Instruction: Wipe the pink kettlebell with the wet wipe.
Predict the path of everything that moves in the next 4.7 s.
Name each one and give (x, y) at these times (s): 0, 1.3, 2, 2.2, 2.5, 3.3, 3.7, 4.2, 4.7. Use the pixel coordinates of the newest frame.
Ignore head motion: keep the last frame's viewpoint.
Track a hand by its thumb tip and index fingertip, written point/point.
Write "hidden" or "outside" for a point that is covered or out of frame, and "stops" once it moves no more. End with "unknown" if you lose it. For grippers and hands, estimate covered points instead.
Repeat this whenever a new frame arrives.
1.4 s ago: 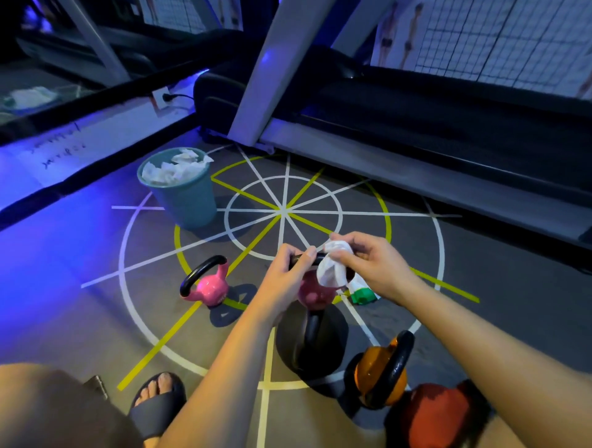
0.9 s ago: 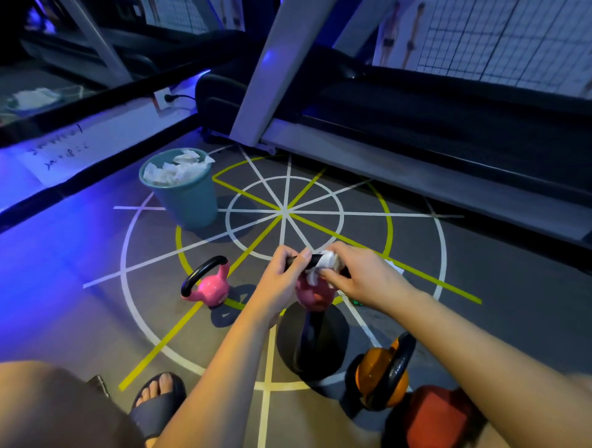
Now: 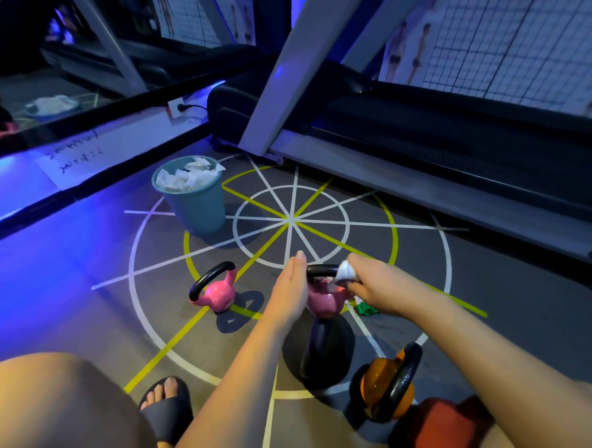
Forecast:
white wet wipe: (344, 272) (322, 275) (311, 276) (305, 281) (318, 272) (301, 283) (305, 263) (303, 283) (303, 281)
left hand: (301, 251)/(315, 271) (331, 277)/(310, 278) (318, 280)/(315, 264) (325, 280)/(320, 272) (337, 284)/(325, 248) (315, 283)/(313, 283) (306, 278)/(313, 251) (327, 293)/(319, 291) (307, 276)/(297, 266)
right hand: (343, 284)/(339, 287) (333, 280)/(318, 261) (346, 280)/(326, 256) (346, 278)/(325, 255) (342, 275)/(325, 252) (342, 273)/(328, 249) (344, 272)/(327, 246) (347, 274)/(329, 257) (342, 274)/(323, 251)

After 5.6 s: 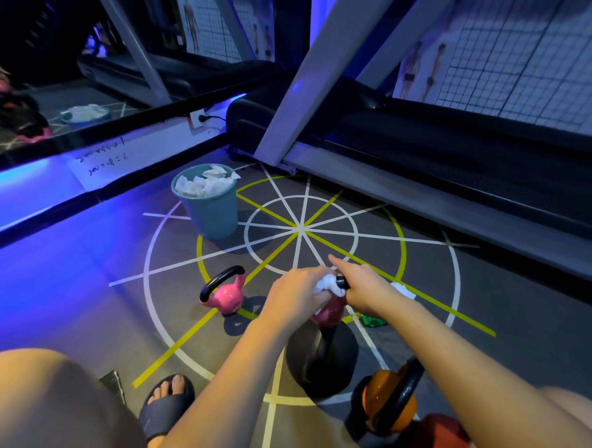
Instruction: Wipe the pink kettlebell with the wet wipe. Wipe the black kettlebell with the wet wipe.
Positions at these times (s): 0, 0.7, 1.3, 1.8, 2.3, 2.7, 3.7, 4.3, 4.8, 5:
small pink kettlebell: (329, 305) (292, 301) (261, 314) (265, 316) (262, 324) stops
white wet wipe: (328, 284) (268, 299) (248, 311) (255, 317) (236, 315) (303, 284) (367, 283) (360, 309) (367, 344) (369, 345)
black kettlebell: (322, 355) (322, 355) (322, 355) (322, 355) (322, 355) (322, 355) (330, 344) (329, 359) stops
left hand: (327, 289)/(338, 275) (283, 298)/(276, 288) (251, 316)/(246, 315) (252, 320)/(249, 319) (238, 314)/(232, 322) (307, 281)/(305, 286) (352, 304)/(327, 311) (344, 334)/(336, 323) (351, 336)/(340, 332) (352, 330)/(338, 331)
right hand: (345, 290)/(329, 251) (301, 278)/(292, 275) (267, 302)/(262, 300) (263, 316)/(263, 305) (289, 295)/(274, 271) (303, 291)/(307, 294) (379, 275)/(371, 280) (369, 305)/(370, 308) (370, 341)/(362, 333) (373, 340)/(367, 338)

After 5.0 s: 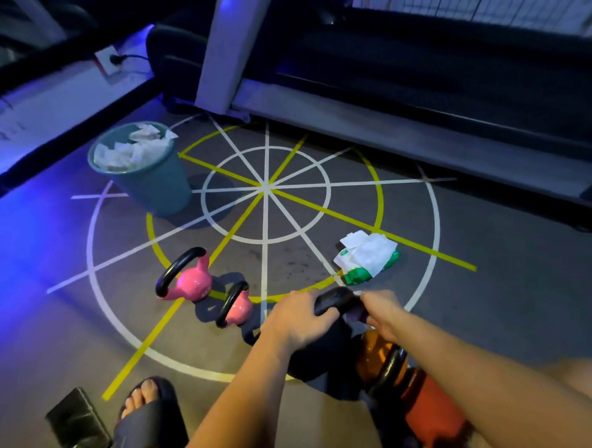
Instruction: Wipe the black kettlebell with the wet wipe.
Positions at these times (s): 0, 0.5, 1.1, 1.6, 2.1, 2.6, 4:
white wet wipe: (355, 312) (355, 315) (360, 317) (356, 306) (352, 287) (345, 284) (343, 282)
right hand: (358, 306)/(352, 306) (357, 306)/(342, 301) (356, 309)/(342, 304) (359, 302)/(345, 297) (358, 286)/(343, 286) (352, 283)/(338, 285) (359, 306)/(340, 278)

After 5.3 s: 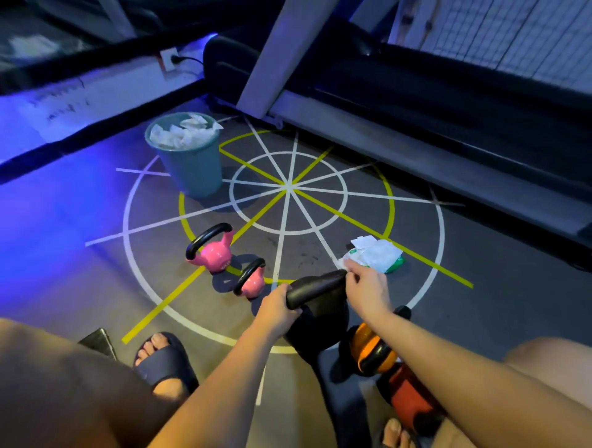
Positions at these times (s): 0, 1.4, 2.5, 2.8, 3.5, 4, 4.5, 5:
white wet wipe: (346, 265) (308, 282) (319, 274) (311, 280) (308, 298) (325, 286) (330, 282) (326, 290)
black kettlebell: (315, 312) (314, 320) (315, 320) (314, 321) (325, 327) (326, 316) stops
left hand: (301, 312)/(296, 294) (291, 314)/(291, 296) (302, 315)/(291, 289) (299, 306)/(296, 271) (301, 302)/(306, 282) (304, 308)/(315, 285) stops
right hand: (352, 273)/(342, 261) (324, 306)/(302, 282) (331, 284)/(316, 275) (314, 302)/(296, 286) (323, 289)/(317, 279) (362, 283)/(345, 261) (357, 283)/(339, 258) (335, 291)/(334, 261)

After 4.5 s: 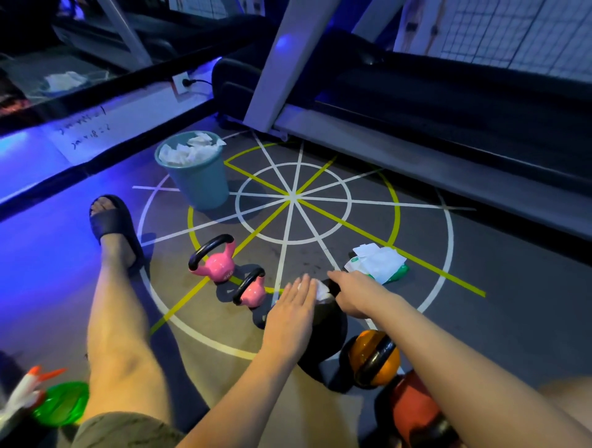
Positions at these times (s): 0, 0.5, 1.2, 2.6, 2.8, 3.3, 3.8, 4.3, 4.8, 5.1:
white wet wipe: (321, 291) (316, 298) (283, 315) (268, 323) (265, 322) (266, 323) (266, 306) (283, 296) (311, 291) (276, 301)
black kettlebell: (320, 325) (320, 325) (311, 326) (304, 321) (303, 324) (305, 321) (305, 322) (313, 326) (322, 330) (310, 328)
left hand: (299, 312)/(306, 292) (296, 321)/(304, 296) (272, 324)/(273, 299) (275, 334)/(283, 321) (271, 322)/(277, 315) (276, 324)/(285, 313) (262, 318)/(266, 295) (284, 314)/(290, 296) (300, 303)/(313, 271) (276, 309)/(280, 298)
right hand: (346, 292)/(330, 267) (324, 300)/(325, 270) (308, 303)/(323, 284) (311, 301)/(323, 279) (308, 302)/(323, 280) (308, 300)/(322, 279) (308, 301)/(321, 280) (308, 301)/(322, 281) (323, 306)/(324, 281) (308, 301)/(321, 282)

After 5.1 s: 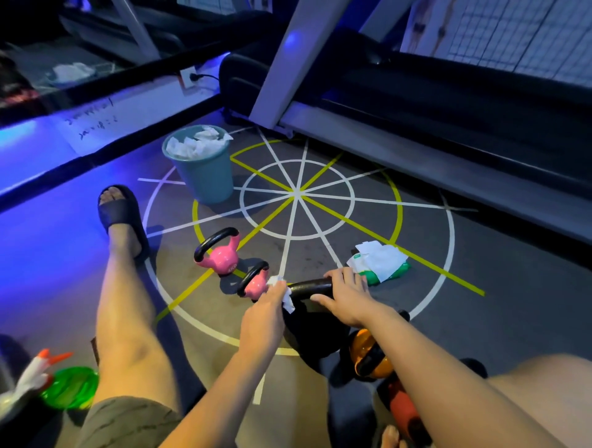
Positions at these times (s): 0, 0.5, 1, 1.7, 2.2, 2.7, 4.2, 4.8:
white wet wipe: (282, 292) (320, 286) (363, 279) (358, 272) (353, 267) (295, 288) (273, 316) (327, 305)
black kettlebell: (314, 319) (317, 320) (321, 315) (323, 314) (322, 315) (308, 325) (302, 325) (318, 338)
left hand: (281, 299)/(286, 289) (318, 296)/(320, 263) (328, 298)/(316, 285) (327, 295)/(316, 285) (326, 297)/(313, 285) (292, 304)/(295, 281) (282, 319)/(274, 317) (307, 280)/(304, 296)
right hand: (313, 293)/(326, 275) (320, 292)/(313, 267) (370, 287)/(362, 298) (358, 313)/(362, 308) (372, 285)/(359, 279) (296, 285)/(285, 282) (313, 295)/(312, 272) (360, 330)/(363, 335)

